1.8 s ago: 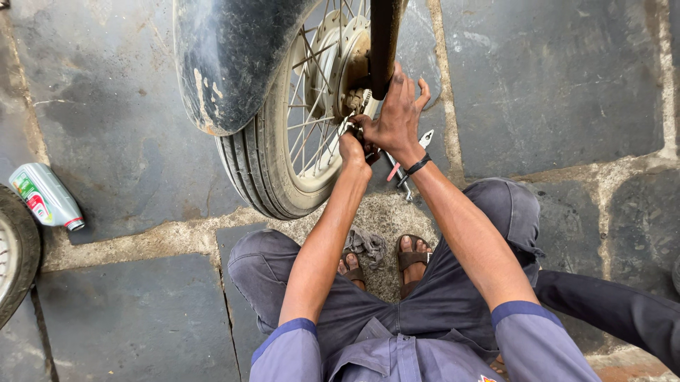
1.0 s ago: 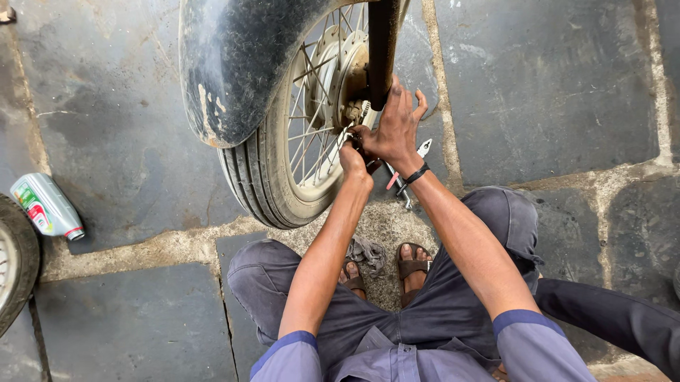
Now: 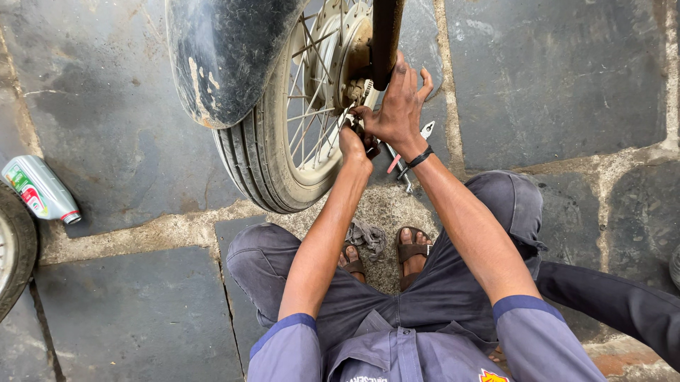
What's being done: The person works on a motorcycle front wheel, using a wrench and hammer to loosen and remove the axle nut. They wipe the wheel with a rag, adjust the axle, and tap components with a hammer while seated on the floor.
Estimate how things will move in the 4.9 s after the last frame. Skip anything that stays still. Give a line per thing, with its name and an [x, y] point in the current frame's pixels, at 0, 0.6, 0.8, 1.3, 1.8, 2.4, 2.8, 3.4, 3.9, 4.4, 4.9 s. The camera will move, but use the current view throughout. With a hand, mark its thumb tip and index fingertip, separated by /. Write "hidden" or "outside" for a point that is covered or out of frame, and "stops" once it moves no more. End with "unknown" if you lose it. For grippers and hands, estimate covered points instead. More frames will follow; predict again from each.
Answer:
grey rag: [368, 239] [368, 239] [368, 239] [368, 239] [368, 239] [368, 239] [368, 239] [368, 239] [368, 239] [385, 158] [335, 214]
left hand: [350, 120]/[364, 117] [344, 120]/[362, 121] [341, 118]/[363, 124] [342, 114]/[361, 125] [346, 115]/[364, 122] [347, 110]/[358, 128] [348, 111]/[362, 127] [353, 111]/[366, 127] [369, 134]/[371, 157] [327, 137]/[330, 118] [291, 157]/[305, 149]
right hand: [354, 106]/[398, 49] [353, 106]/[397, 48] [353, 107]/[397, 49] [353, 106]/[398, 50] [354, 108]/[397, 52] [353, 107]/[397, 51] [354, 106]/[397, 48] [355, 106]/[397, 47] [360, 211]/[366, 196] [371, 115]/[343, 123] [320, 271]/[314, 192]

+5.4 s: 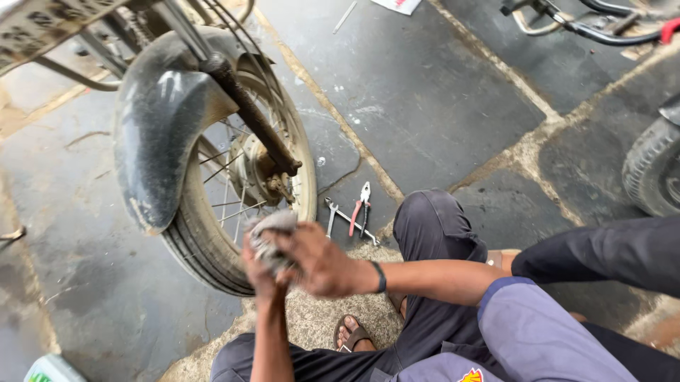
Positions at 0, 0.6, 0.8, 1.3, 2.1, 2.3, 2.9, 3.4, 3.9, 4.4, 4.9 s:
grey rag: [272, 239] [279, 236] [262, 247] [257, 242] [278, 245] [306, 264] [285, 279] [189, 276] [166, 286] [168, 285] [172, 278]
long offset ring wrench: [352, 221] [352, 221] [352, 221] [352, 221] [352, 221] [352, 221] [352, 221] [322, 238] [332, 197] [320, 195] [315, 199]
red and black handled pliers: [361, 208] [361, 208] [361, 208] [361, 208] [361, 208] [361, 208] [358, 215] [343, 206] stops
left hand: [268, 238]/[268, 227] [290, 249]/[268, 232] [267, 253]/[249, 238] [240, 243]/[239, 228] [295, 250]/[282, 245] [321, 272]/[306, 261] [300, 286]/[284, 265] [191, 280]/[177, 277] [153, 286]/[152, 277] [161, 283]/[160, 277] [173, 276]/[171, 270]
right hand: [281, 275]/[269, 230] [288, 246]/[278, 235] [277, 306]/[254, 245] [299, 264]/[273, 235] [312, 189]/[312, 176] [336, 209]/[341, 202] [339, 241]/[360, 219] [325, 224]/[325, 228] [329, 225]/[334, 200] [321, 227]/[326, 201] [318, 231]/[319, 203]

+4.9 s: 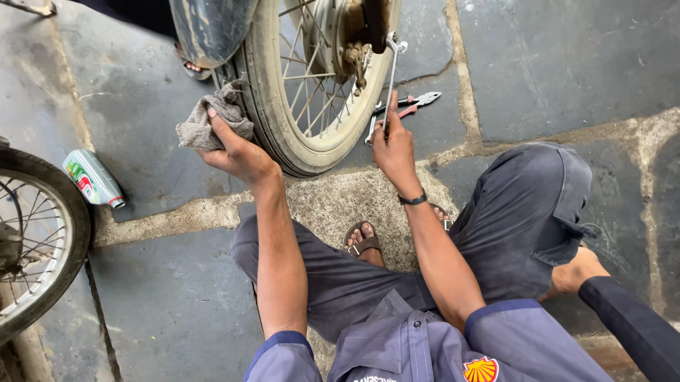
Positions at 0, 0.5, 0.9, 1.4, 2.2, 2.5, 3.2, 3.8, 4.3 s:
grey rag: [215, 119] [222, 116] [219, 118] [216, 117] [244, 124] [227, 152] [231, 129] [233, 113] [231, 113]
long offset ring wrench: [391, 85] [387, 81] [393, 84] [398, 99] [398, 86] [402, 95] [411, 43] outside outside
small metal axle nut: [390, 40] [390, 40] [390, 40] [390, 40] [398, 42] [395, 65] [395, 51] [395, 37] [396, 38]
left hand: [214, 117]/[212, 108] [266, 101]/[215, 103] [274, 107]/[216, 101] [271, 103]/[234, 94] [294, 115]/[243, 93] [285, 148]/[214, 125] [282, 120]/[222, 96] [286, 101]/[245, 85] [287, 101]/[233, 80]
right hand: [377, 125]/[393, 92] [351, 122]/[397, 83] [383, 128]/[397, 105] [312, 176]/[348, 144] [389, 117]/[397, 128] [400, 101]/[404, 109] outside [435, 4]/outside [419, 15]/outside

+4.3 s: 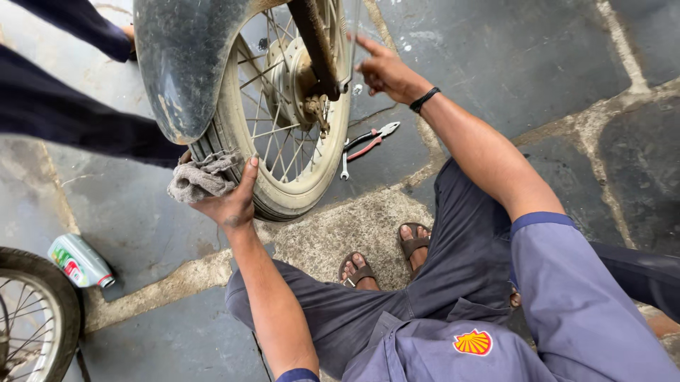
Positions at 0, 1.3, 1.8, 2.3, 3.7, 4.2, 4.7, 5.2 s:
long offset ring wrench: [354, 42] [350, 142] [360, 66] [349, 134] [346, 143] [350, 31] [419, 61] [360, 86]
left hand: [255, 158]/[202, 149] [251, 160]/[195, 156] [251, 157]/[198, 152] [250, 159]/[197, 153] [247, 164]/[188, 159] [246, 162]/[193, 154] [250, 156]/[200, 150] [254, 155]/[208, 150]
right hand: [360, 66]/[353, 36] [481, 119]/[465, 117] [368, 36]/[347, 75] [370, 56]/[371, 104] [346, 75]/[347, 117] [349, 42]/[342, 58] [392, 117]/[369, 132] [360, 119]/[351, 132]

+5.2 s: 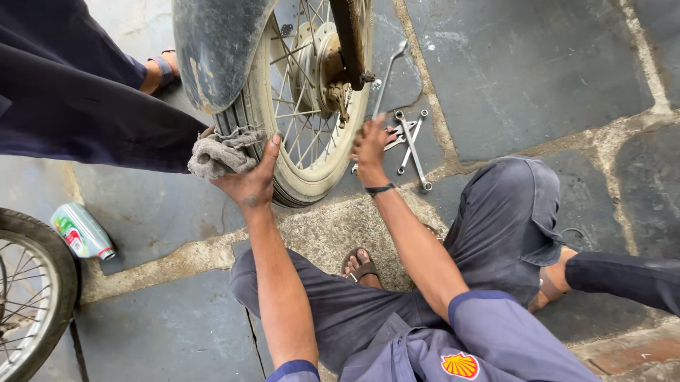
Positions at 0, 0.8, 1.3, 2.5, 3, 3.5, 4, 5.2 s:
long offset ring wrench: [387, 80] [446, 91] [417, 53] [395, 60] [387, 51] [393, 53] [390, 59] [417, 120]
left hand: [277, 136]/[231, 126] [274, 142]/[214, 130] [275, 135]/[222, 122] [271, 138]/[214, 127] [271, 140]/[215, 129] [267, 140]/[217, 127] [267, 141]/[212, 129] [261, 135]/[212, 121]
right hand: [383, 113]/[371, 126] [431, 114]/[413, 125] [372, 78]/[377, 63] [366, 84]/[371, 68] [364, 78]/[368, 67] [360, 78]/[367, 72] [359, 79]/[368, 78] [404, 125]/[409, 130]

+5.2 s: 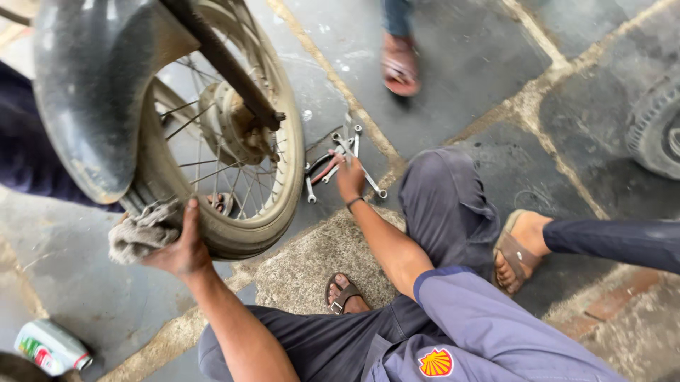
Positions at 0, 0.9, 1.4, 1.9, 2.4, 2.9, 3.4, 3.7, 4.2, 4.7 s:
long offset ring wrench: [346, 140] [340, 169] [342, 169] [341, 175] [340, 185] stops
orange-handled hammer: hidden hidden hidden [561, 108] [569, 87] [319, 130] [446, 112] [326, 151] [421, 130] [429, 91]
left hand: [190, 202]/[136, 204] [190, 194]/[173, 205] [186, 195]/[167, 205] [199, 190]/[161, 201] [200, 195]/[152, 204] [199, 192]/[145, 203] [199, 200]/[153, 207] [197, 196]/[151, 204] [199, 201]/[140, 216] [202, 199]/[148, 207]
right hand: [337, 148]/[344, 150] [328, 183]/[334, 181] [323, 183]/[329, 187] [324, 132]/[334, 122] [594, 132]/[603, 82] [306, 143]/[311, 145] [405, 118]/[407, 121] [313, 164]/[315, 169] [374, 130]/[379, 131] [415, 108]/[400, 113]

